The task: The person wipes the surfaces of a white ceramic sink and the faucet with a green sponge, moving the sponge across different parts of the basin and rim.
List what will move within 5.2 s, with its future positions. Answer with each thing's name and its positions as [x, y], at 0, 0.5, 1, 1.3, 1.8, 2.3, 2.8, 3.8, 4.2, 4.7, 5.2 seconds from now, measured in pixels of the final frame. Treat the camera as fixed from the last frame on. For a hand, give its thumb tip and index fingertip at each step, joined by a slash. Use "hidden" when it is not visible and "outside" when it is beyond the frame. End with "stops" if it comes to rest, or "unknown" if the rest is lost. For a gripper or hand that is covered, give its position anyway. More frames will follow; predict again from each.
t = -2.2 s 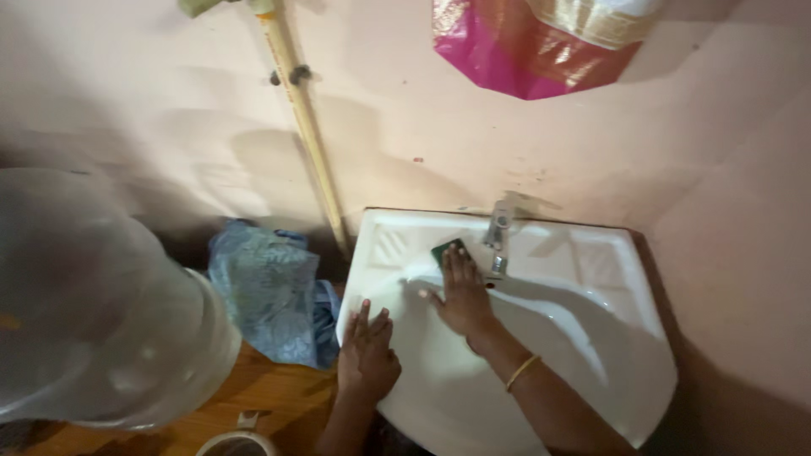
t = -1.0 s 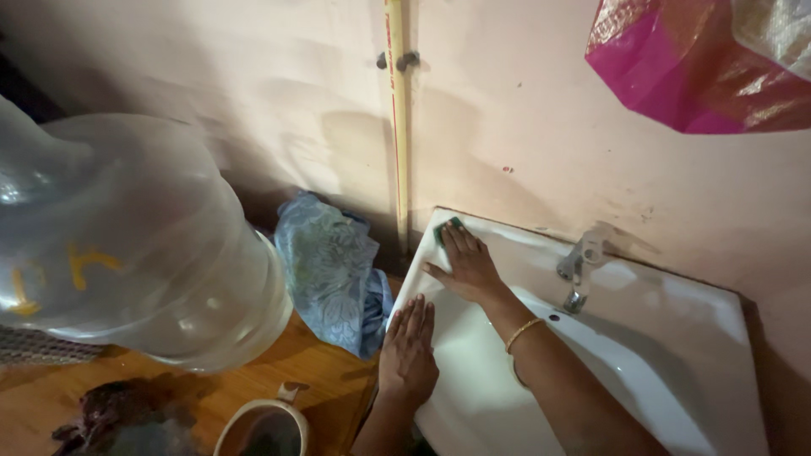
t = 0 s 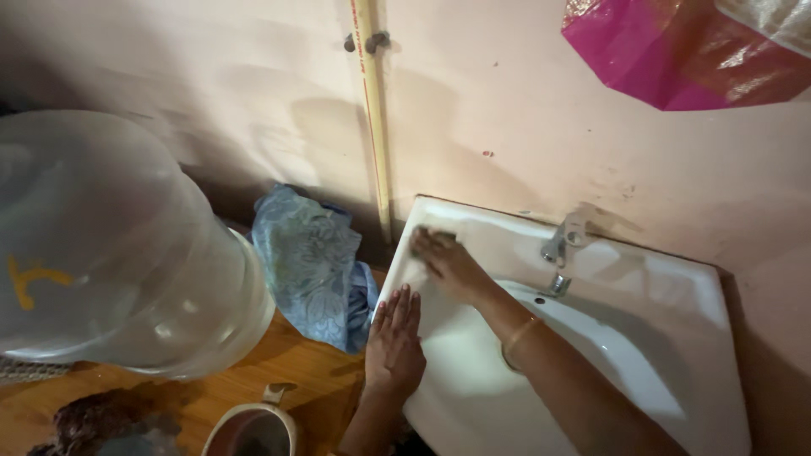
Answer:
green scouring sponge: [431, 242] [432, 248] [430, 246] [454, 230] [471, 248] [499, 261] [597, 279] [605, 267] [569, 251] [593, 257] [644, 281]
left hand: [414, 338]/[412, 293] [414, 338]/[409, 291] [414, 339]/[406, 292] [413, 338]/[408, 291] [412, 334]/[407, 287] [414, 334]/[409, 289] [438, 330]/[430, 281] [492, 306]/[499, 256] stops
right hand: [426, 266]/[411, 242] [411, 281]/[416, 240] [398, 276]/[414, 236] [422, 254]/[442, 219] [425, 278]/[455, 240] [448, 287]/[491, 248] [551, 289]/[591, 260] [567, 286]/[582, 269] [529, 277]/[552, 238] [545, 273]/[581, 246] [587, 275]/[632, 260]

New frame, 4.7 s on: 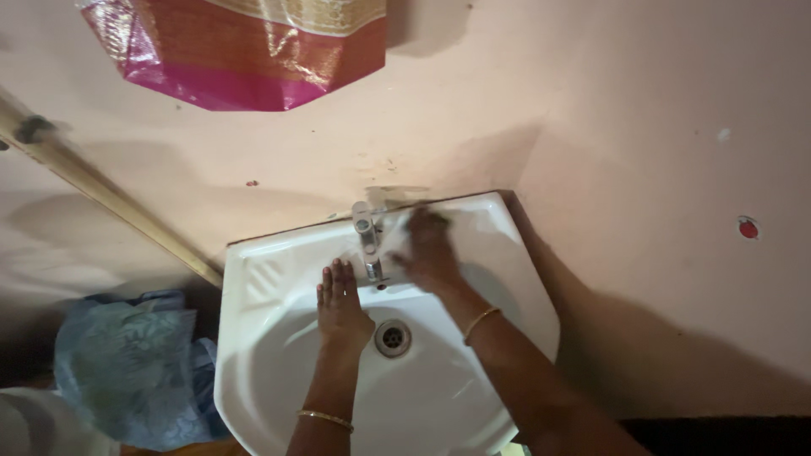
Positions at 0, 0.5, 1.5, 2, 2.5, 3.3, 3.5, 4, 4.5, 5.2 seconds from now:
green scouring sponge: [427, 224] [478, 224] [478, 221] [437, 230] [490, 240] [517, 363] [420, 430] [499, 390] [474, 399] [500, 297]
left hand: [361, 309]/[345, 262] [361, 310]/[344, 263] [363, 311]/[344, 261] [363, 313]/[344, 262] [378, 328]/[353, 283] [396, 402]/[374, 402] [395, 400]/[372, 404] [392, 388]/[370, 381] [478, 408]/[464, 373] [518, 313]/[488, 284]
right hand: [393, 258]/[414, 219] [432, 241]/[462, 211] [443, 236]/[477, 206] [420, 247]/[446, 213] [481, 252]/[499, 224] [508, 387]/[519, 350] [423, 453]/[423, 413] [503, 397]/[491, 373] [514, 357]/[504, 342] [542, 317]/[525, 305]

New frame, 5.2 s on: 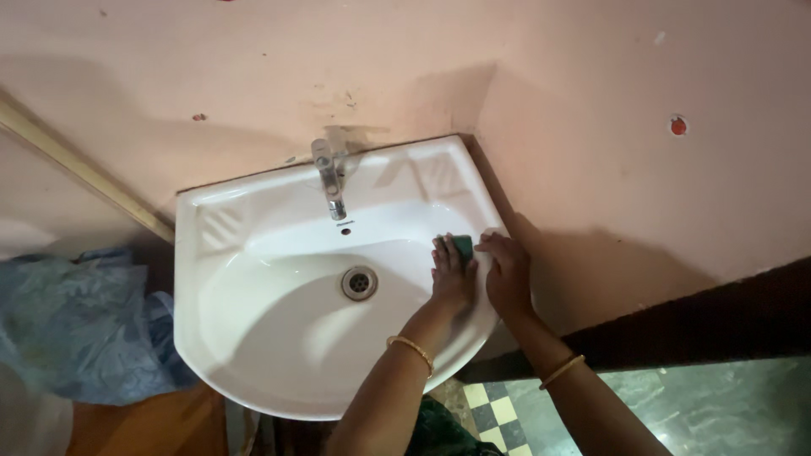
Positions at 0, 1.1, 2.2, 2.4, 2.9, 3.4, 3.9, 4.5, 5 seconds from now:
green scouring sponge: [457, 248] [424, 316] [426, 270] [421, 306] [425, 278] [394, 339] [412, 287] [277, 373] [260, 372]
left hand: [475, 261]/[445, 237] [442, 333]/[420, 298] [458, 292]/[420, 250] [447, 323]/[415, 282] [455, 300]/[421, 260] [414, 354]/[393, 324] [443, 306]/[407, 263] [295, 379]/[278, 352] [270, 388]/[255, 347]
right hand: [497, 258]/[481, 247] [486, 269]/[470, 262] [485, 269]/[470, 264] [482, 272]/[468, 268] [468, 278]/[456, 278] [467, 276]/[455, 277] [470, 272]/[458, 273] [472, 266]/[458, 264] [474, 261]/[461, 263]

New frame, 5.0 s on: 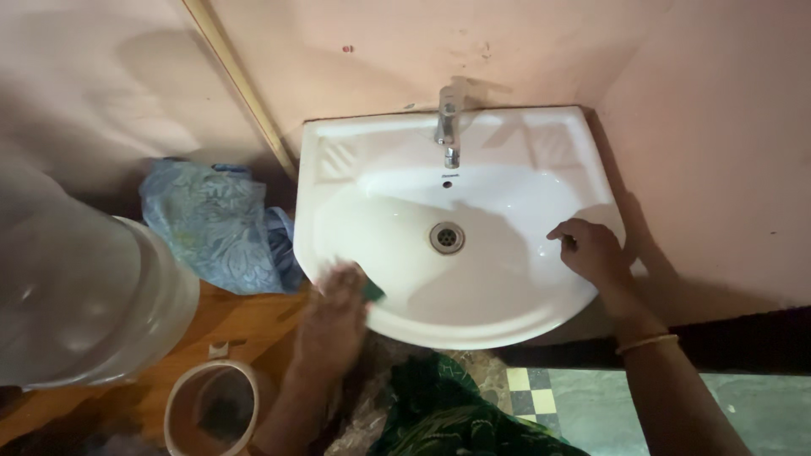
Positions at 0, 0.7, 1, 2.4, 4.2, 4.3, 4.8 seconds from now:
green scouring sponge: [362, 288] [330, 267] [442, 329] [461, 330] [306, 214] [307, 228] [319, 168]
left hand: [369, 304]/[361, 266] [343, 283]/[327, 246] [444, 346]/[435, 310] [463, 337]/[477, 318] [272, 267]/[262, 249] [297, 255]/[271, 242] [334, 259]/[292, 220]
right hand: [565, 238]/[552, 237] [569, 238]/[555, 235] [569, 237]/[556, 234] [568, 239]/[558, 233] [331, 222]/[302, 214] [312, 235]/[300, 229] [340, 194]/[313, 180]

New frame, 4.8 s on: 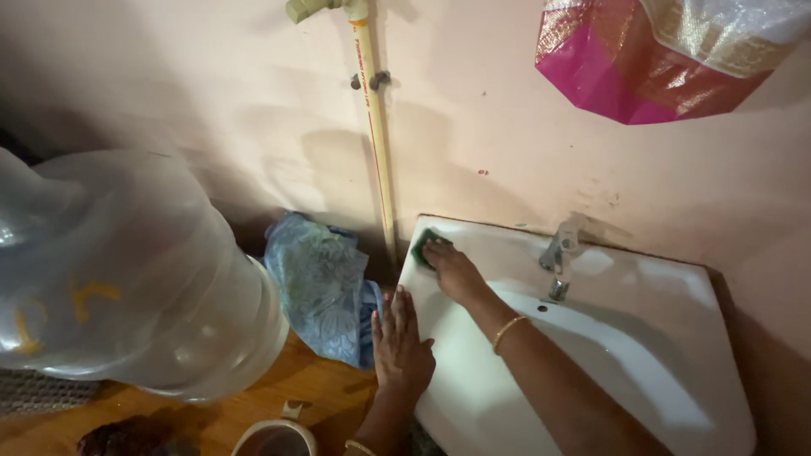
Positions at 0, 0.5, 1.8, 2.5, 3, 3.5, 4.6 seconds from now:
green scouring sponge: [430, 247] [464, 242] [484, 254] [497, 246] [509, 251] [443, 255] [427, 244]
left hand: [429, 340]/[402, 293] [423, 329]/[407, 289] [419, 325]/[405, 287] stops
right hand: [441, 274]/[420, 255] [473, 263]/[461, 243] [468, 289]/[492, 272] [465, 260]/[498, 239] [468, 265]/[510, 244] [422, 286]/[446, 248] [419, 268]/[430, 238]

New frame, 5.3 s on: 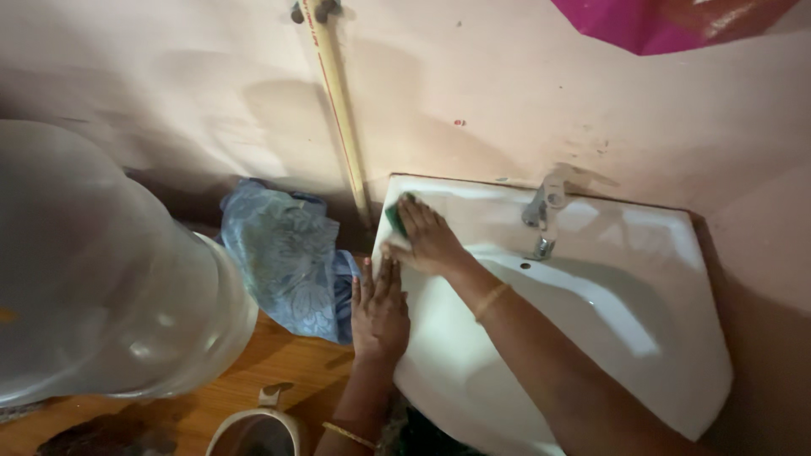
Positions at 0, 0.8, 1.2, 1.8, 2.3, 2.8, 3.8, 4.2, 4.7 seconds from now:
green scouring sponge: [402, 217] [492, 218] [535, 246] [604, 220] [592, 222] [590, 245] [448, 261] [447, 267] [448, 330]
left hand: [402, 297]/[393, 263] [404, 295]/[394, 259] [403, 297]/[394, 258] [414, 310]/[401, 261] [411, 310]/[400, 263] [398, 300]/[394, 267] stops
right hand: [385, 250]/[403, 206] [453, 245]/[493, 207] [510, 274]/[543, 229] [573, 241]/[610, 207] [560, 241]/[601, 210] [533, 266]/[593, 234] [463, 270]/[448, 258] [455, 268]/[447, 259] [449, 342]/[444, 323]

